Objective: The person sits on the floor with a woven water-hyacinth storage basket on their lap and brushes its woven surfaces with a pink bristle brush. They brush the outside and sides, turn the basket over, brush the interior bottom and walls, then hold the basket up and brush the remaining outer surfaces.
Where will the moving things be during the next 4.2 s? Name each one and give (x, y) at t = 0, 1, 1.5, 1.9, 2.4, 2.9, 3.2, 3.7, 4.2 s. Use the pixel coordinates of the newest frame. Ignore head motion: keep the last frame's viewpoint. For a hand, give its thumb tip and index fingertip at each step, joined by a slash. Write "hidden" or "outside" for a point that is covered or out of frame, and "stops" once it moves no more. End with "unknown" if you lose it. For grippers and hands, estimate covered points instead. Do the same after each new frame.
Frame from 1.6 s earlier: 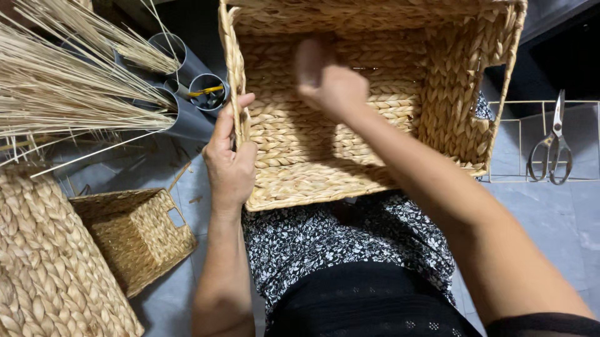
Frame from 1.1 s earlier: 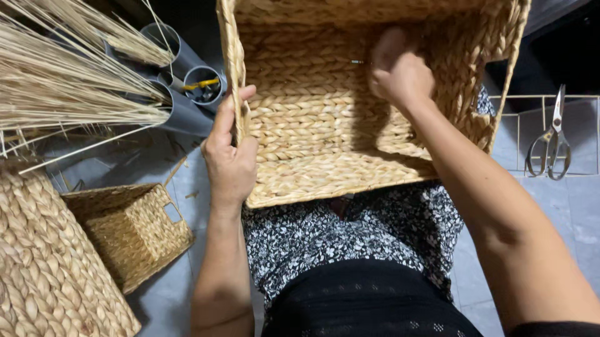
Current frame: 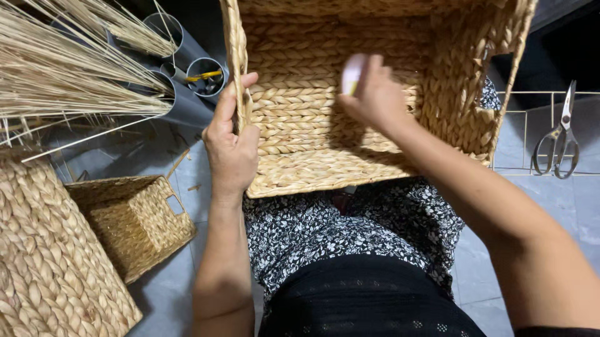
large woven water-hyacinth basket: (370, 86) (366, 95) (365, 108) (365, 109) (362, 108) stops
pink bristle brush: (354, 81) (408, 106) (442, 105) (447, 104) (465, 96) (488, 94) (487, 92) (459, 93) (463, 93)
left hand: (249, 128)/(249, 77) (246, 123)/(247, 78) (239, 141)/(235, 96) (238, 148)/(236, 106) (236, 139)/(239, 97) (236, 133)/(239, 95) (236, 134)/(238, 92) (237, 139)/(239, 97) (236, 137)/(237, 97)
right hand: (345, 100)/(372, 66) (396, 123)/(426, 83) (428, 125)/(465, 84) (427, 125)/(474, 84) (441, 123)/(501, 81) (457, 124)/(531, 91) (457, 123)/(531, 90) (431, 123)/(495, 84) (437, 122)/(504, 81)

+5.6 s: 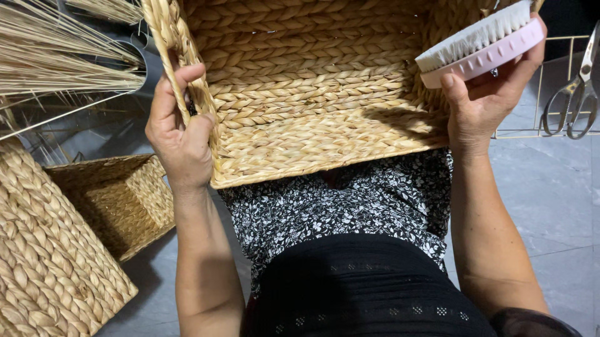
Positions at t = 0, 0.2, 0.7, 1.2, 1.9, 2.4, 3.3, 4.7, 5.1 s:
large woven water-hyacinth basket: (337, 69) (337, 69) (338, 68) (338, 67) (338, 69) (338, 65) (336, 58) stops
pink bristle brush: (480, 45) (482, 45) (480, 43) (480, 44) (479, 47) (478, 43) (478, 34) stops
left hand: (203, 114)/(195, 72) (203, 115)/(193, 68) (205, 114)/(197, 69) (205, 115)/(197, 68) (206, 114)/(199, 69) (205, 109)/(201, 65) (204, 96)/(200, 48) stops
right hand: (447, 85)/(531, 37) (447, 85)/(534, 34) (447, 81)/(530, 35) (448, 83)/(531, 36) (448, 83)/(529, 35) (447, 79)/(527, 31) (448, 66)/(526, 20) stops

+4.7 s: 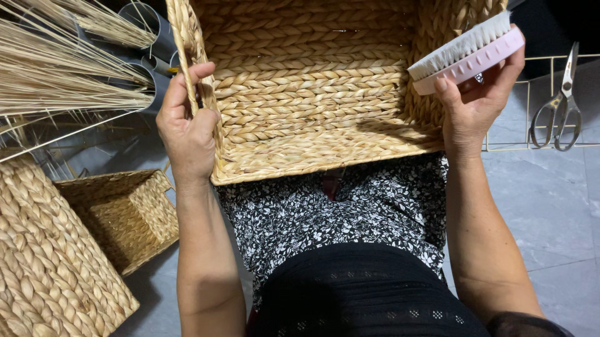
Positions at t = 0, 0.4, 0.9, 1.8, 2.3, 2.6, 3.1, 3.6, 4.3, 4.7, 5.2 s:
large woven water-hyacinth basket: (334, 77) (334, 75) (335, 76) (312, 52) outside (339, 1) (343, 12) (317, 8) (319, 25) (342, 4) outside
pink bristle brush: (466, 54) (465, 55) (460, 53) (384, 67) (370, 90) (352, 107) (341, 115) (288, 139) (293, 142) (345, 99) (337, 93)
left hand: (210, 112)/(208, 69) (211, 113)/(209, 69) (212, 111)/(210, 68) (187, 101)/(190, 45) unknown
right hand: (438, 83)/(511, 40) (437, 84)/(509, 41) (433, 81)/(503, 38) (381, 89)/(396, 29) (372, 112)/(391, 55) (352, 119)/(366, 76) (342, 129)/(349, 89) (278, 157)/(281, 123) (283, 158)/(287, 124) (332, 111)/(343, 84) (329, 111)/(340, 79)

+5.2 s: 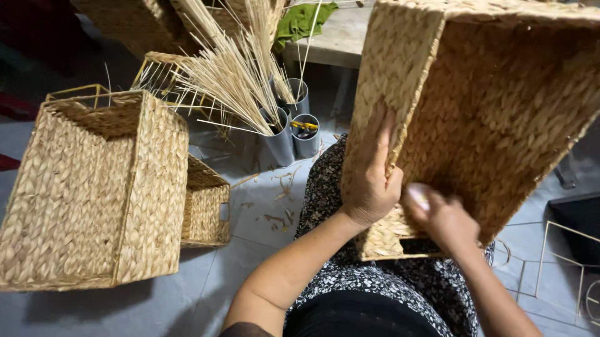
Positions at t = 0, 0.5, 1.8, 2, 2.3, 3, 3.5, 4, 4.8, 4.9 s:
large woven water-hyacinth basket: (459, 126) (463, 125) (467, 130) (466, 130) (475, 128) (453, 131) (446, 126) (447, 170) stops
pink bristle brush: (419, 199) hidden (372, 216) (407, 204) (429, 205) (428, 203) (412, 208) (459, 189) (362, 204) (389, 209)
left hand: (391, 162)/(390, 109) (393, 162)/(391, 110) (389, 163)/(384, 116) (389, 162)/(386, 116) (384, 184)/(379, 143) (387, 238)/(392, 235) (383, 214)/(386, 213) (348, 152)/(339, 167) (337, 185)/(333, 160) (336, 192)/(333, 169)
right hand: (409, 209)/(424, 191) (366, 217)/(382, 210) (364, 224)/(373, 199) (396, 214)/(411, 193) (423, 211)/(438, 192) (423, 209)/(438, 192) (414, 213)/(418, 194) (454, 196)/(468, 176) (360, 214)/(367, 193) (386, 222)/(400, 208)

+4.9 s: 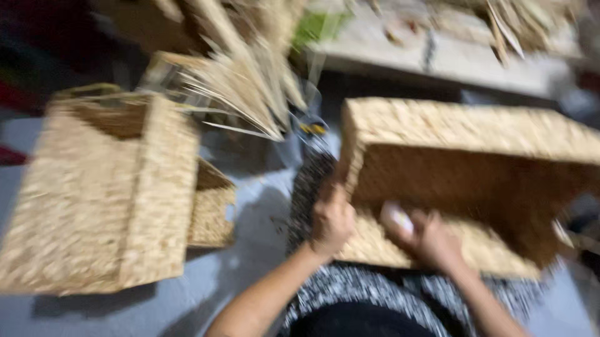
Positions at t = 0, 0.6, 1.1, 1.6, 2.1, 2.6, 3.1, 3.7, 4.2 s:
large woven water-hyacinth basket: (459, 187) (452, 198) (440, 197) (435, 192) (436, 198) (443, 197) (452, 194) (439, 199) (437, 195)
pink bristle brush: (398, 221) (356, 228) (457, 238) (429, 248) (357, 237) (478, 235) (365, 224) (370, 233) (492, 246)
left hand: (345, 202)/(342, 179) (338, 212)/(337, 183) (334, 214)/(331, 183) (332, 215)/(329, 184) (332, 213)/(330, 183) (334, 213)/(333, 181) (334, 210)/(332, 178) stops
right hand: (395, 235)/(410, 220) (359, 244)/(375, 229) (445, 243)/(470, 236) (420, 263)/(439, 235) (356, 255)/(371, 224) (465, 240)/(488, 237) (366, 238)/(380, 220) (370, 250)/(388, 223) (470, 252)/(493, 236)

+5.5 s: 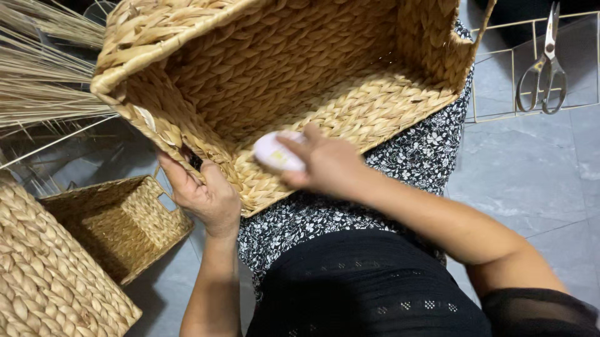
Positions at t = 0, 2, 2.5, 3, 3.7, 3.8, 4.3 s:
large woven water-hyacinth basket: (295, 70) (311, 58) (322, 56) (332, 48) (329, 46) stops
pink bristle brush: (282, 153) (290, 102) (290, 102) (290, 102) (287, 101) (287, 100) (283, 128)
left hand: (200, 164)/(160, 135) (201, 161)/(161, 128) (203, 155)/(166, 126) (203, 150)/(162, 121) (202, 149)/(159, 114) stops

